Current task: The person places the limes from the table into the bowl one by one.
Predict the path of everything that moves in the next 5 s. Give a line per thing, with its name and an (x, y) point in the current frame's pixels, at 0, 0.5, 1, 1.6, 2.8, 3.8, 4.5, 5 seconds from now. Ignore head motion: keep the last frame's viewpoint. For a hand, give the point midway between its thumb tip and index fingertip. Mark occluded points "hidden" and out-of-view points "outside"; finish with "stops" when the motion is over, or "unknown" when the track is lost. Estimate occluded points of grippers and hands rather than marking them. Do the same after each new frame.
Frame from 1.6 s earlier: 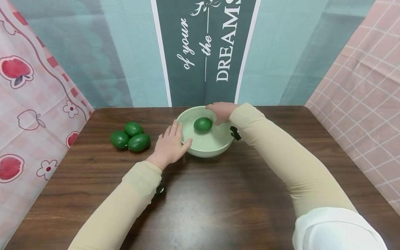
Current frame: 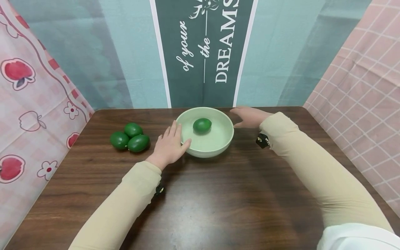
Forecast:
green lime: (282, 139) (282, 139) (282, 139) (282, 139) (282, 140) (284, 137) (285, 129) (284, 126)

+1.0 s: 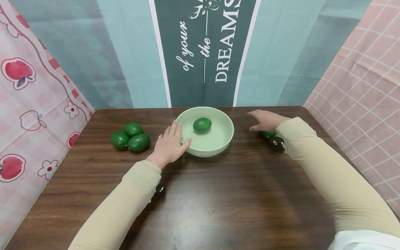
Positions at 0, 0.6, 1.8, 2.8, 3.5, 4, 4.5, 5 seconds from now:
green lime: (282, 141) (282, 141) (281, 142) (283, 139) (284, 131) (283, 128) (281, 125) (279, 124)
right hand: (254, 121) (268, 123) (284, 134) (289, 138) (289, 130) (288, 127) (286, 125) (283, 125)

